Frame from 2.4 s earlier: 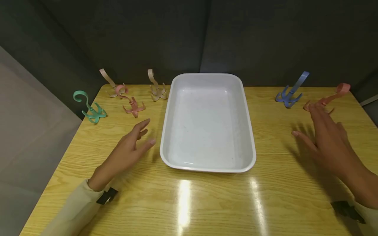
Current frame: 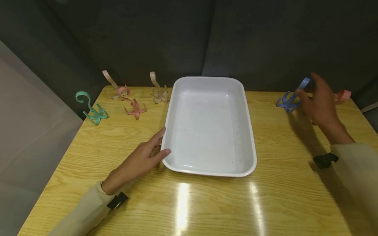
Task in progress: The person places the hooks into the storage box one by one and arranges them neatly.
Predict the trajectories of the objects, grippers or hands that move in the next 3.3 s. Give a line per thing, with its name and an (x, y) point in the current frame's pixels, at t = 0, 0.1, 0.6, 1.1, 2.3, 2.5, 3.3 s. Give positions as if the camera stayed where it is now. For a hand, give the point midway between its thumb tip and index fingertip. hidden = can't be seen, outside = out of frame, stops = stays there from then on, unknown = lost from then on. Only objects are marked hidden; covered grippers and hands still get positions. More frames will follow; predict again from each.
blue plastic hook: (292, 98) (292, 98) (292, 99) (292, 98) (274, 81) (270, 78) (240, 81)
right hand: (308, 80) (308, 81) (307, 81) (306, 81) (288, 61) (282, 58) (248, 62)

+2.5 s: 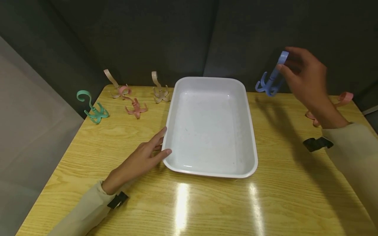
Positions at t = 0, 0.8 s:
blue plastic hook: (272, 79) (242, 81)
right hand: (284, 59) (250, 63)

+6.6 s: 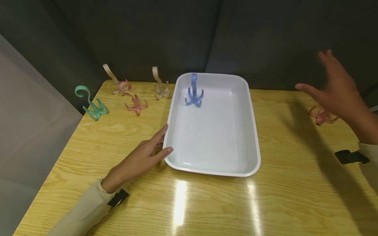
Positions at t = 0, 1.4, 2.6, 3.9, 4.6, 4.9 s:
pink plastic hook: (325, 114) (325, 114) (326, 108) (297, 86) (282, 78) (275, 76)
right hand: (312, 70) (350, 86) (346, 92) (319, 67) (298, 59) (291, 58)

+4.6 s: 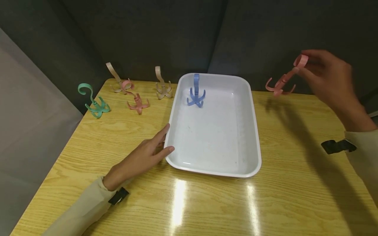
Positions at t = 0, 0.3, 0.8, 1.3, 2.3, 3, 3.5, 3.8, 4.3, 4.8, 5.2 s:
pink plastic hook: (285, 79) (278, 77) (260, 78) (244, 79) (222, 88) (219, 91) (222, 93) stops
right hand: (301, 61) (294, 60) (270, 65) (254, 68) (229, 78) (226, 80) (229, 82) (230, 83) (231, 83) (243, 95) (250, 105)

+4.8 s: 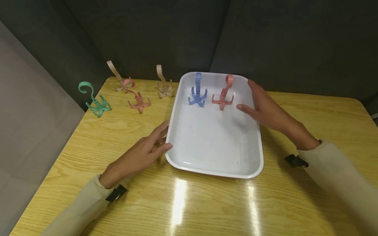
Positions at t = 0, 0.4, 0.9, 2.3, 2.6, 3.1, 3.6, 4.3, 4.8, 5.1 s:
pink plastic hook: (138, 99) (138, 99) (138, 99) (138, 100) (137, 100) (137, 99) (138, 97) (157, 90) (173, 92) (182, 95)
left hand: (176, 132) (160, 118) (138, 96) (137, 83) (138, 84) (138, 86) (139, 81) (160, 72) (177, 74) (189, 79)
right hand: (245, 94) (252, 105) (261, 125) (254, 148) stops

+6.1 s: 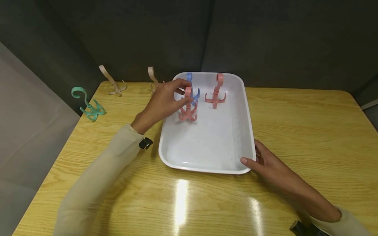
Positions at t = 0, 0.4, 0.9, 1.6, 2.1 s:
left hand: (196, 93) (197, 96) (198, 97) (198, 98) (186, 93)

